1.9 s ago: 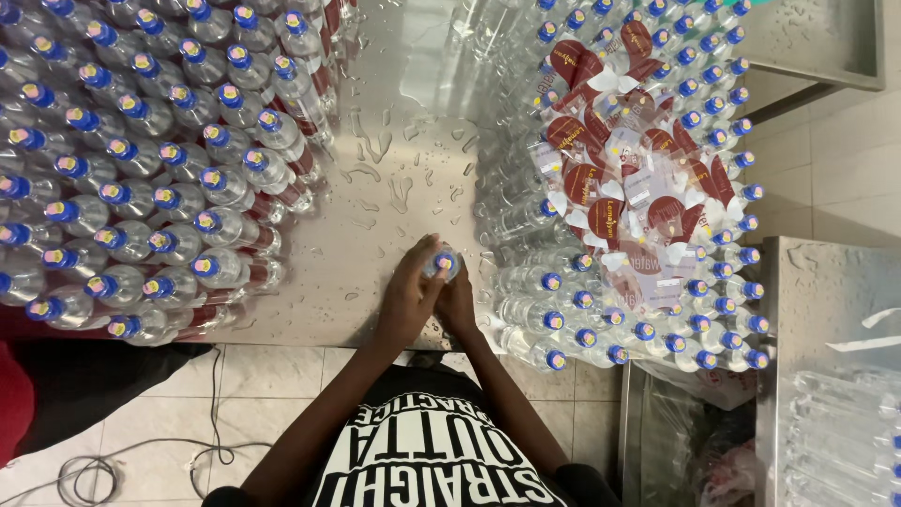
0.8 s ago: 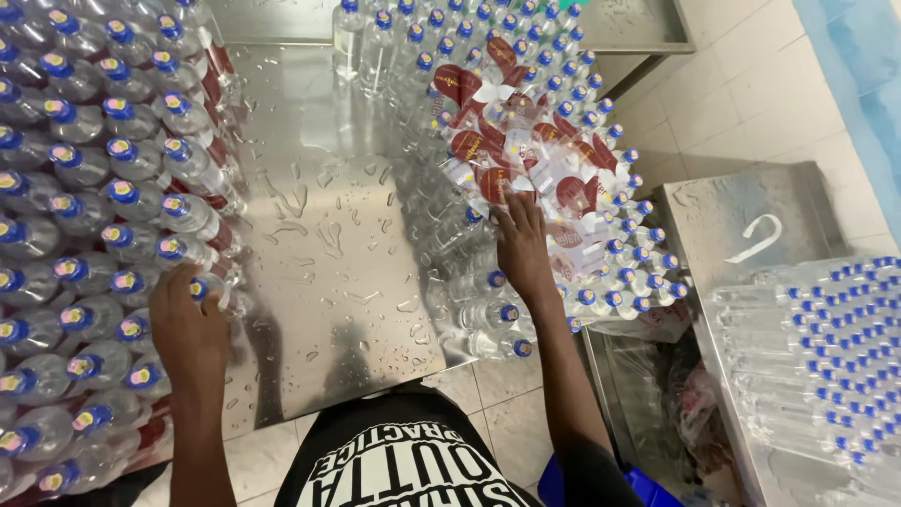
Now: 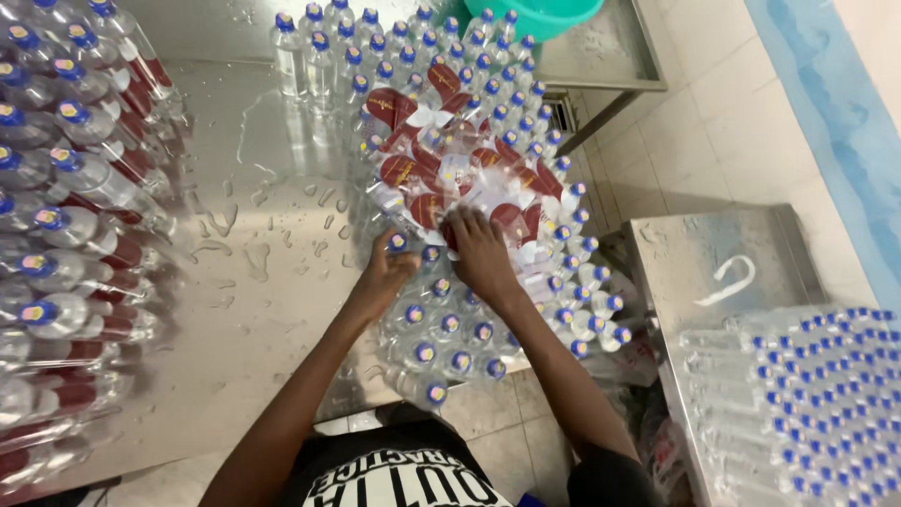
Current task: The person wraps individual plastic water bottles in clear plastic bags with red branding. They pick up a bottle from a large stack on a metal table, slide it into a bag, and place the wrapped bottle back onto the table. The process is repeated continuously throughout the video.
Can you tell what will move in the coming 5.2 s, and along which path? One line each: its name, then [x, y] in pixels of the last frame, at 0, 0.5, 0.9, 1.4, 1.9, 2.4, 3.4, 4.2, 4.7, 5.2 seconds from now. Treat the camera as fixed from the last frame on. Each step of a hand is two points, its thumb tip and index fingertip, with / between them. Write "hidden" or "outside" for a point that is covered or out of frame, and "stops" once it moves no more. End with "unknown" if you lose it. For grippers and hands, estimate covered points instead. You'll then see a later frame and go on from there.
clear water bottle with blue cap: hidden [420, 320] [373, 321] [296, 340] [291, 337] [286, 334] [286, 334] [299, 335] [300, 331] [161, 353]
clear plastic sleeve with red branding: hidden hidden [509, 220] [409, 255] [221, 331] [275, 370] [293, 346] [295, 339] [296, 344] [165, 356]
left hand: [416, 264]/[394, 229] [429, 327]/[426, 301] [376, 325]/[373, 301] [307, 358]/[304, 316] [249, 323]/[221, 291] [207, 362]/[271, 338] [264, 331]/[265, 313] [267, 362]/[263, 325] [307, 342]/[295, 311] [170, 358]/[147, 335]
right hand: [456, 265]/[450, 212] [466, 228]/[467, 196] [486, 215]/[482, 207] [455, 271]/[459, 254] [287, 370]/[315, 328] [313, 369]/[313, 344] [329, 360]/[321, 320] [276, 353]/[316, 300] [274, 351]/[298, 324] [308, 371]/[312, 324]

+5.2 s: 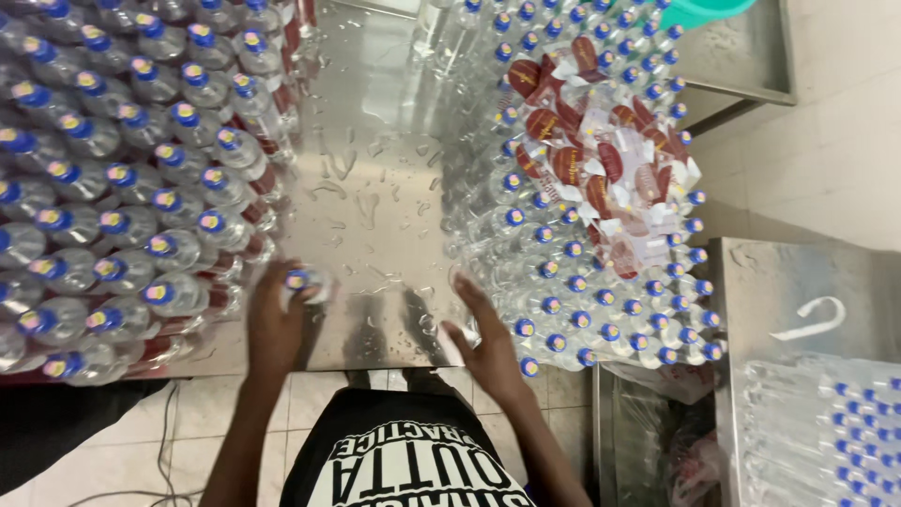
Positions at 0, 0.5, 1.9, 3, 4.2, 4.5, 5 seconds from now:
clear water bottle with blue cap: [308, 284] [251, 275] stops
clear plastic sleeve with red branding: [320, 289] hidden [271, 279] stops
clear plastic sleeve with red branding: hidden hidden [440, 267] [418, 308] [396, 302] stops
left hand: [315, 291]/[298, 267] [301, 265]/[304, 245] [399, 309]/[409, 280] [346, 291]/[394, 283] [356, 299]/[367, 285] [360, 312]/[366, 290] [407, 302]/[397, 272]
right hand: [440, 324]/[451, 281] [554, 203]/[558, 169] [449, 277]/[444, 277] [432, 317]/[434, 292] [398, 325]/[397, 268] [378, 308]/[404, 268] [376, 303]/[394, 279]

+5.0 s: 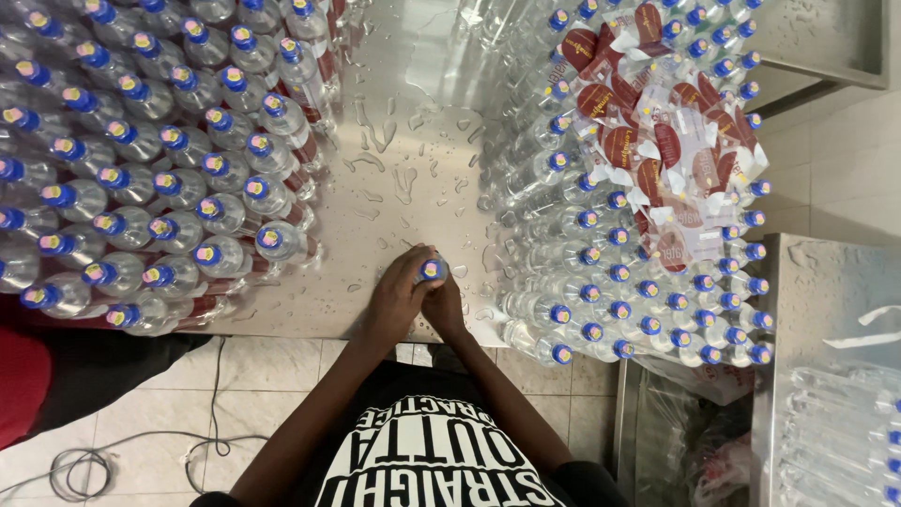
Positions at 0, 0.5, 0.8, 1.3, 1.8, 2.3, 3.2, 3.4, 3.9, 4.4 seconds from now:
clear water bottle with blue cap: [432, 273] [293, 299] [276, 294] stops
clear water bottle with blue cap: hidden [540, 311] [540, 311] [540, 311] [546, 313] [446, 276] stops
clear plastic sleeve with red branding: [434, 283] [311, 296] [297, 292] stops
clear plastic sleeve with red branding: hidden hidden hidden [628, 144] [683, 171] [509, 215] [442, 276] [435, 281] [450, 295] [445, 281]
left hand: [442, 284]/[433, 253] [284, 311]/[273, 288] [269, 302]/[251, 277] [376, 293]/[349, 275] [549, 330]/[561, 302] [448, 293]/[445, 257] [459, 281]/[428, 261] [388, 294]/[432, 266] [421, 266]/[424, 259] [415, 289]/[426, 263]
right hand: [409, 282]/[428, 259] [614, 201]/[588, 164] [627, 175]/[619, 138] [626, 164]/[629, 166] [696, 160]/[700, 155] [533, 238]/[523, 243] [442, 305]/[467, 272] [461, 296]/[474, 275] [480, 304]/[464, 276] [427, 304]/[458, 245]

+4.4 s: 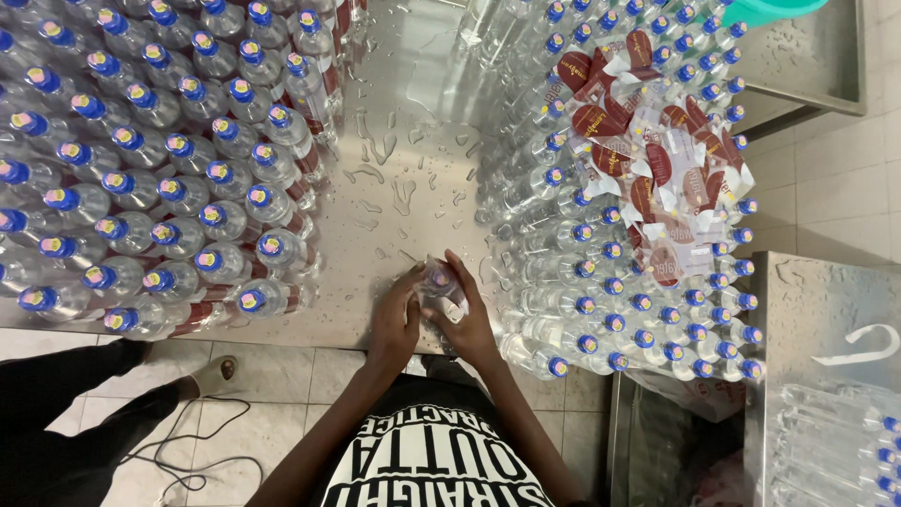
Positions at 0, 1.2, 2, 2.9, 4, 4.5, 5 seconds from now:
clear water bottle with blue cap: [439, 282] [435, 276] [327, 207] stops
clear water bottle with blue cap: hidden hidden [547, 356] [492, 318] hidden [436, 265] [436, 265]
clear plastic sleeve with red branding: [442, 287] [435, 285] hidden [337, 220] stops
clear plastic sleeve with red branding: hidden hidden [623, 162] [649, 186] [426, 268] [450, 296] [446, 287]
left hand: [413, 294]/[424, 269] [450, 285]/[444, 258] [405, 217]/[401, 198] [491, 339]/[496, 298] [442, 262]/[418, 252] [413, 280]/[437, 278] [414, 261]/[415, 250]
right hand: [424, 309]/[456, 251] [425, 290]/[445, 261] [608, 194]/[617, 158] [667, 185]/[671, 175] [461, 301]/[479, 263] [486, 298]/[477, 275] [477, 301]/[462, 262]

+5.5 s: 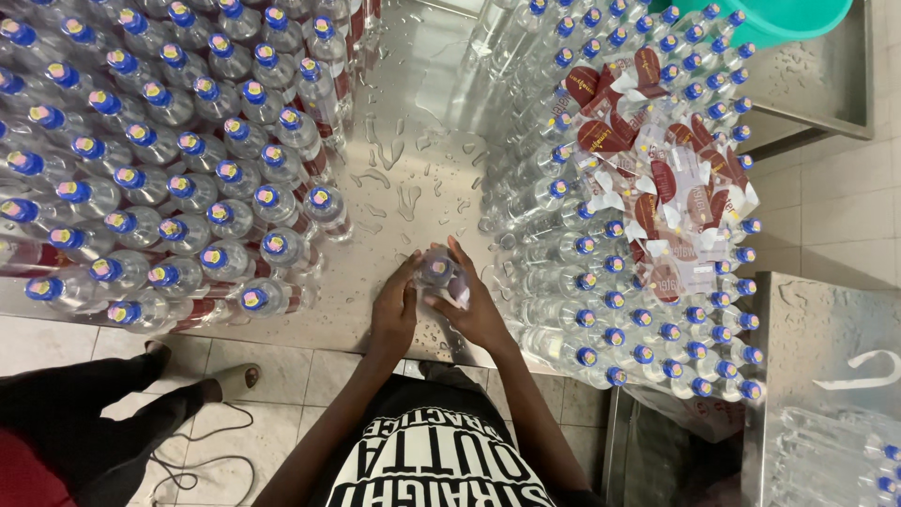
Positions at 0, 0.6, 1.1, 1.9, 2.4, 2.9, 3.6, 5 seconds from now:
clear water bottle with blue cap: [438, 272] [439, 272] [391, 267] [331, 232] stops
clear plastic sleeve with red branding: [443, 279] [439, 283] [402, 275] [366, 255] [343, 242] stops
clear plastic sleeve with red branding: hidden hidden hidden hidden [671, 197] [476, 253] [394, 310] [462, 310]
left hand: [409, 282]/[420, 253] [447, 286]/[440, 253] [387, 271]/[380, 246] [343, 242]/[333, 192] [447, 266]/[431, 233] [482, 263]/[473, 250] [384, 311]/[372, 286] [479, 314]/[451, 294]
right hand: [428, 299]/[454, 238] [401, 285]/[422, 261] [400, 298]/[423, 248] [681, 220]/[694, 200] [688, 220]/[692, 193] [514, 267]/[520, 249] [473, 267]/[492, 258] [466, 320]/[477, 301]

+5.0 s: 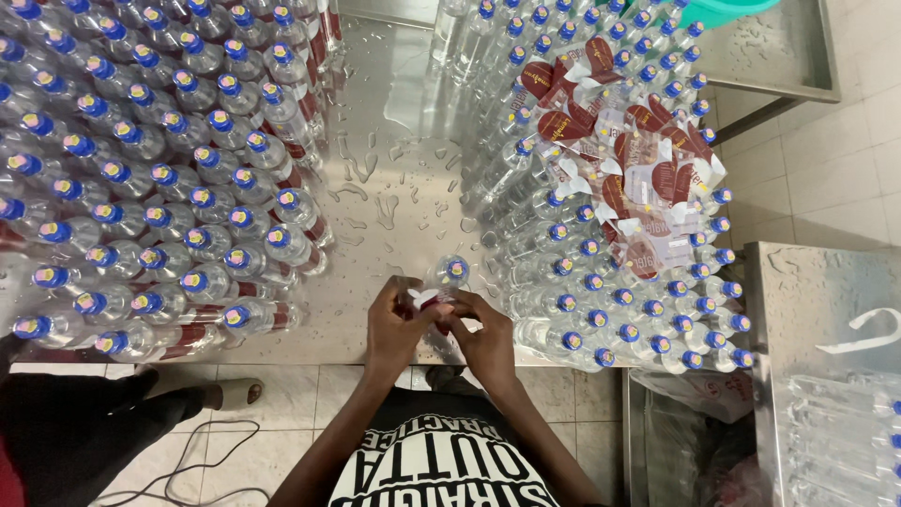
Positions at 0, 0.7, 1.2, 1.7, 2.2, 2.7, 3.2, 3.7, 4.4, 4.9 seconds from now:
clear water bottle with blue cap: [453, 273] [453, 273] [455, 269] [454, 272] [440, 254] [333, 156] [326, 138] [323, 165] stops
clear water bottle with blue cap: hidden hidden hidden hidden hidden hidden hidden [477, 288] [464, 284] [451, 281]
clear plastic sleeve with red branding: [434, 303] [457, 276] [459, 269] [456, 281] [442, 265] [341, 169] hidden hidden [332, 183] [332, 183]
clear plastic sleeve with red branding: hidden hidden hidden hidden hidden hidden hidden hidden [550, 243] [454, 264]
left hand: [448, 304]/[423, 289] [434, 273]/[437, 257] [429, 287]/[435, 254] [463, 277]/[457, 249] [449, 261]/[442, 239] [336, 153]/[327, 138] [324, 149]/[325, 119] [474, 311]/[472, 264] [480, 278]/[494, 272] [464, 255]/[445, 236]
right hand: [440, 313]/[449, 293] [485, 281]/[481, 255] [433, 287]/[467, 254] [431, 285]/[453, 269] [412, 276]/[431, 250] [538, 254]/[550, 224] [538, 231]/[554, 219] [520, 254]/[525, 244] [600, 246]/[602, 240] [504, 287]/[525, 261]

